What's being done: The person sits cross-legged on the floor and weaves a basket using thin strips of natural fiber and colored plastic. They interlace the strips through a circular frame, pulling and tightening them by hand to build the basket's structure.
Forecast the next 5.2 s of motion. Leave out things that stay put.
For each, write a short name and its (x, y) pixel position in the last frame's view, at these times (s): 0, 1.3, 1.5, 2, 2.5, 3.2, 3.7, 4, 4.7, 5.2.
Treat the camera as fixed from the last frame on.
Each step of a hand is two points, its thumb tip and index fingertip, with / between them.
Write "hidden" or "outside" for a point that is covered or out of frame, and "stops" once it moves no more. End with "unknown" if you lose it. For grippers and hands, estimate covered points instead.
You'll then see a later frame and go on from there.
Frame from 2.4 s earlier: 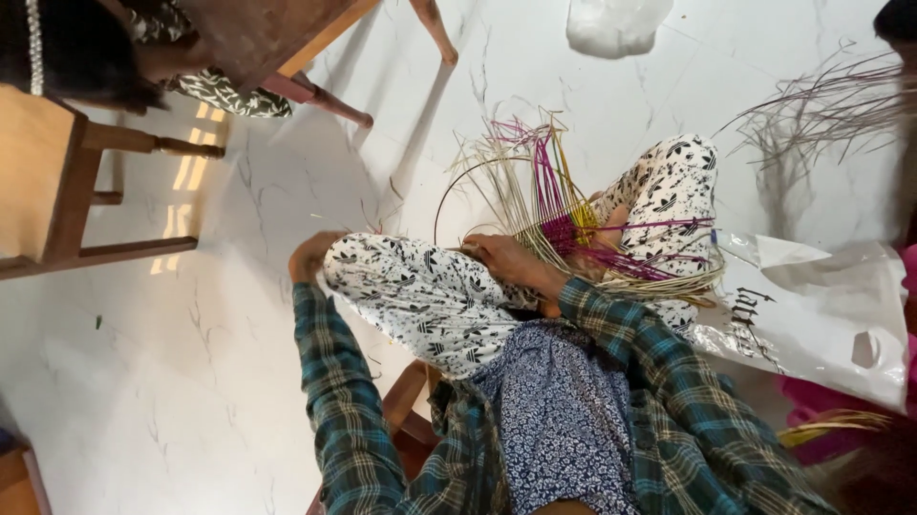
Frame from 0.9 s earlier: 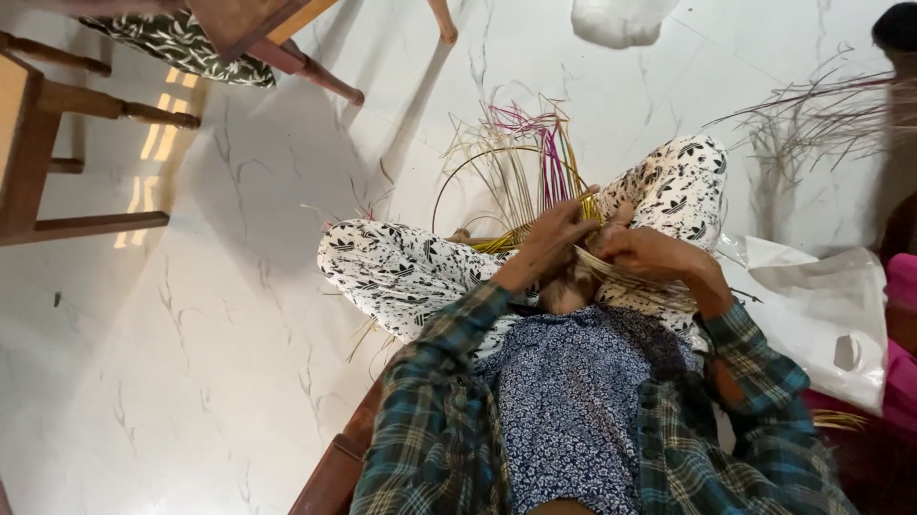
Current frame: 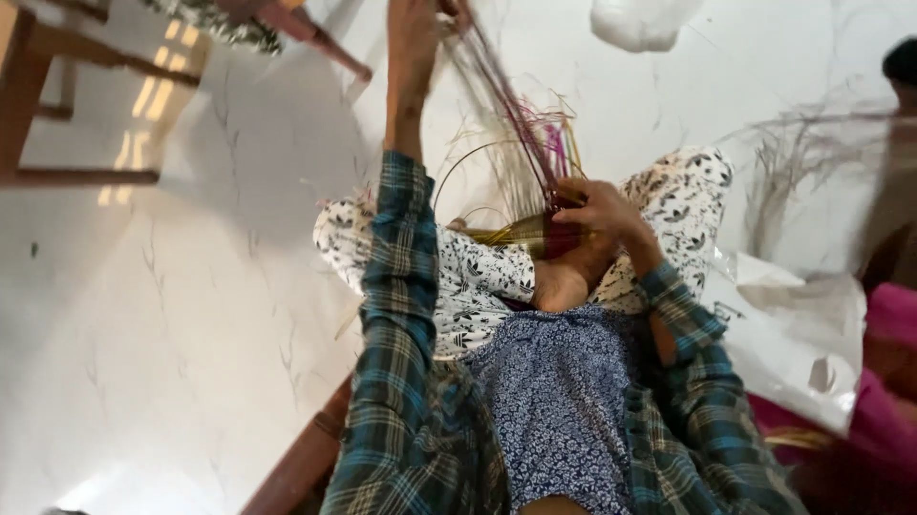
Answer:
partly woven basket with colored strips on a hoop: (527, 207) (525, 177) (529, 176) (531, 180) (537, 175) (534, 176) (531, 177) stops
left hand: outside/(464, 14) (500, 212)/(506, 208) (506, 221)/(516, 206) (531, 235)/(517, 219) (518, 229)/(514, 222) (526, 219)/(526, 218) (520, 226)/(520, 220) (516, 231)/(515, 226) stops
right hand: (553, 215)/(555, 180) (516, 232)/(513, 214) (512, 238)/(511, 221) (521, 233)/(526, 230) (519, 208)/(529, 204) (521, 230)/(526, 224) (521, 218)/(526, 213) (529, 218)/(531, 211) (527, 217)/(531, 207) (534, 223)/(533, 214)

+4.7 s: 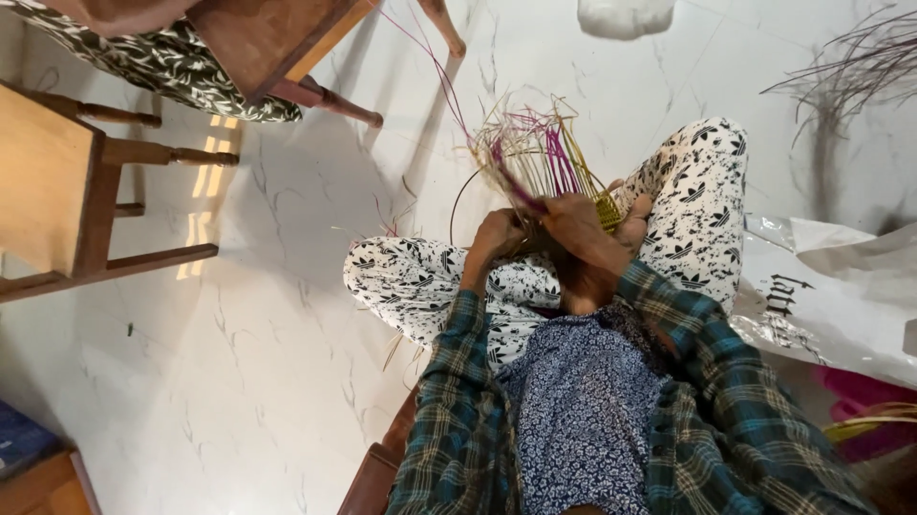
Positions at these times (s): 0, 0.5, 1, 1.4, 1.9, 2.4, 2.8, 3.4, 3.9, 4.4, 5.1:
left hand: (532, 239)/(521, 239) (536, 237)/(527, 235) (534, 231)/(531, 233) (537, 235)/(527, 234) (539, 236)/(527, 228) (541, 236)/(537, 236) (536, 228)/(531, 227) (549, 241)/(539, 236) (548, 228)/(539, 230) (545, 229)/(540, 221) (549, 223)/(543, 231)
right hand: (542, 219)/(544, 209) (551, 224)/(547, 216) (557, 236)/(555, 232) (553, 233)/(555, 225) (552, 213)/(561, 207) (554, 216)/(559, 207) (569, 237)/(569, 234) (561, 220)/(571, 207) (561, 214)/(565, 210) (566, 220)/(570, 218) (572, 227)/(569, 213)

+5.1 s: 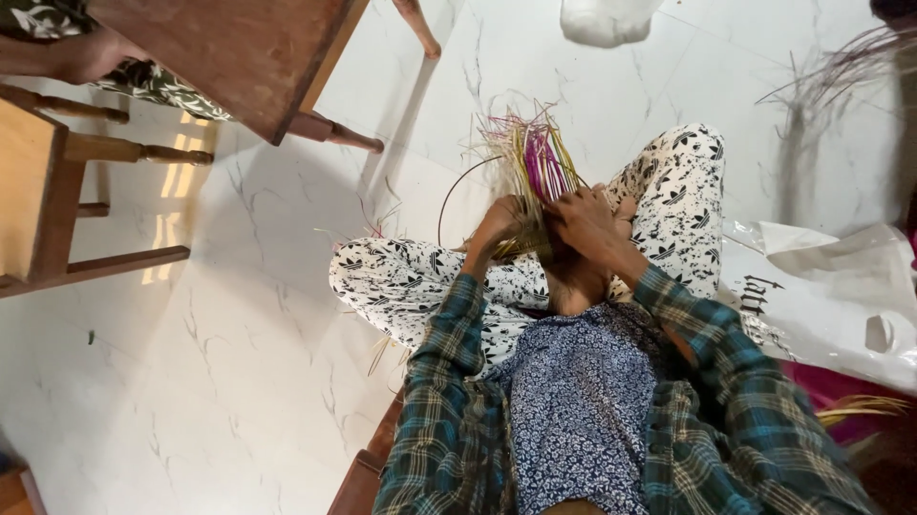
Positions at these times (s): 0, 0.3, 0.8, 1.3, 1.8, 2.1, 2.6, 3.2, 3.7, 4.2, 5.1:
left hand: (533, 222)/(527, 230) (542, 237)/(527, 217) (533, 226)/(530, 220) (542, 225)/(531, 220) (535, 238)/(523, 219) (542, 230)/(531, 223) (534, 220)/(528, 229) (502, 243)/(501, 229) (506, 232)/(504, 232) stops
right hand: (555, 226)/(552, 212) (554, 205)/(559, 207) (551, 225)/(555, 228) (555, 222)/(556, 214) (551, 209)/(569, 201) (552, 248)/(552, 240) (555, 245)/(561, 236) (540, 247)/(557, 240) (534, 243)/(540, 235) (516, 222)/(533, 224) (518, 220)/(529, 218)

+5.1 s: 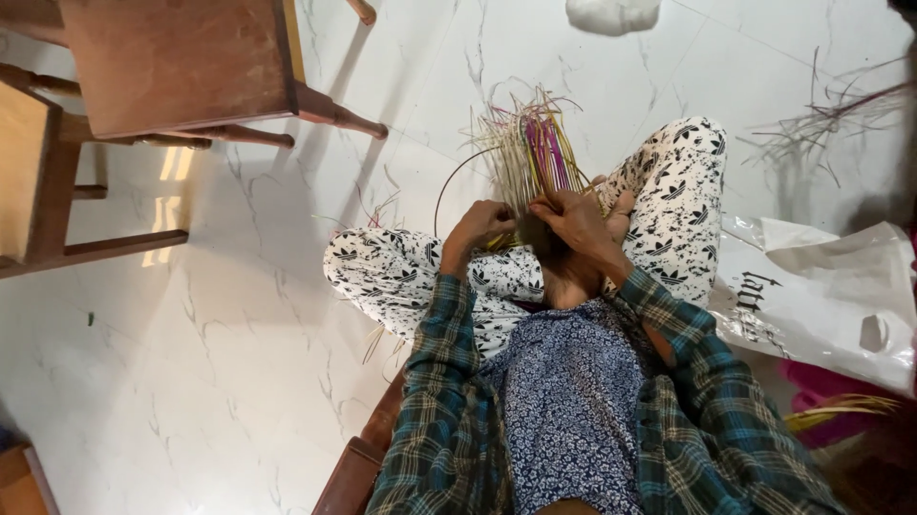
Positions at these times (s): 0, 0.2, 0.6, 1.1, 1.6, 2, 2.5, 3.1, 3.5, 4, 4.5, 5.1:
left hand: (524, 228)/(514, 227) (525, 226)/(514, 226) (525, 226)/(517, 226) (527, 225)/(518, 223) (527, 225)/(516, 225) (527, 224)/(520, 224) (534, 218)/(523, 221) (541, 228)/(531, 199) (543, 226)/(526, 188) (544, 216)/(530, 193) (542, 217)/(535, 196) (535, 217)/(528, 215)
right hand: (530, 214)/(542, 212) (532, 215)/(547, 217) (531, 209)/(545, 213) (531, 211)/(546, 213) (541, 241)/(549, 225) (532, 196)/(544, 192) (556, 213)/(571, 214) (564, 210)/(570, 204) (567, 209)/(571, 199) (561, 208)/(567, 192) (573, 204)/(578, 191) (544, 217)/(565, 167)

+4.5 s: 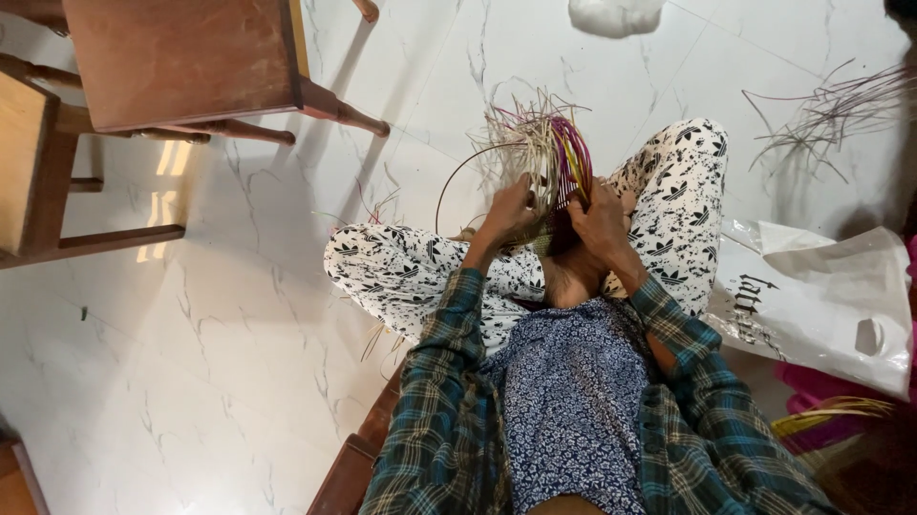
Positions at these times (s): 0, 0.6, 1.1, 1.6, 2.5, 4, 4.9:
partly woven basket with colored strips on a hoop: (546, 180) (543, 177) (541, 174) (531, 180) (509, 205) (498, 207) (499, 204)
left hand: (542, 216)/(535, 196) (534, 216)/(527, 215) (536, 213)/(528, 213) (514, 183)/(504, 186) (425, 89)/(400, 96) (482, 240)/(476, 236) (473, 236)/(470, 238)
right hand: (572, 204)/(578, 190) (544, 216)/(565, 166) (558, 220)/(572, 211) (525, 245)/(534, 240) (545, 226)/(538, 240) (500, 229)/(514, 230) (507, 239)/(517, 228)

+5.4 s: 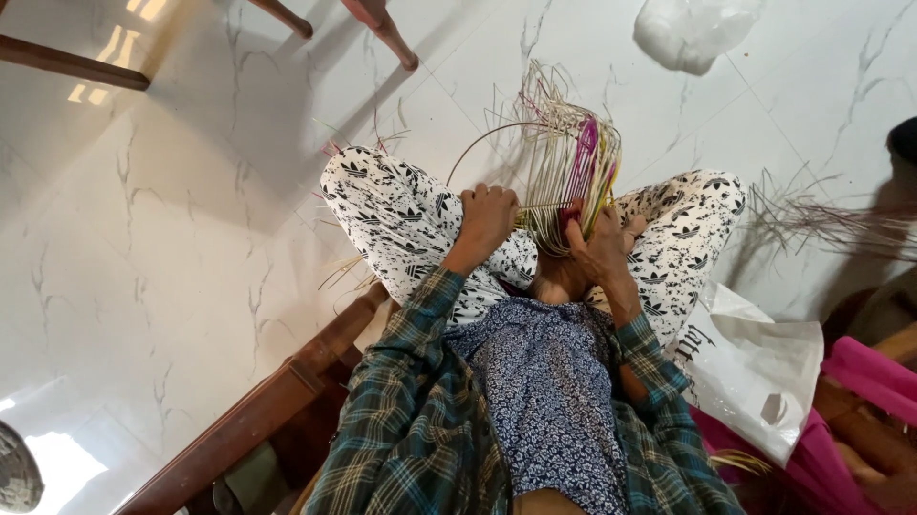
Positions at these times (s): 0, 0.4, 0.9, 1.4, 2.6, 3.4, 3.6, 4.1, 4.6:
partly woven basket with colored strips on a hoop: (559, 190) (563, 190) (567, 184) (568, 183) (578, 185) (583, 205) (577, 207) (573, 183) (560, 170)
left hand: (515, 213)/(510, 208) (515, 213)/(518, 210) (514, 212)/(510, 206) (508, 223)/(497, 218) (334, 214)/(330, 218) (417, 129)/(423, 128) (555, 256)/(570, 188) (533, 192)/(546, 157) (542, 199)/(526, 202)
right hand: (563, 220)/(576, 216) (563, 223)/(577, 214) (526, 224)/(527, 214) (518, 227)/(528, 218) (510, 218)/(532, 225) (596, 182)/(588, 174) (598, 182)/(589, 172) (541, 236)/(569, 229) (539, 218)/(552, 212)

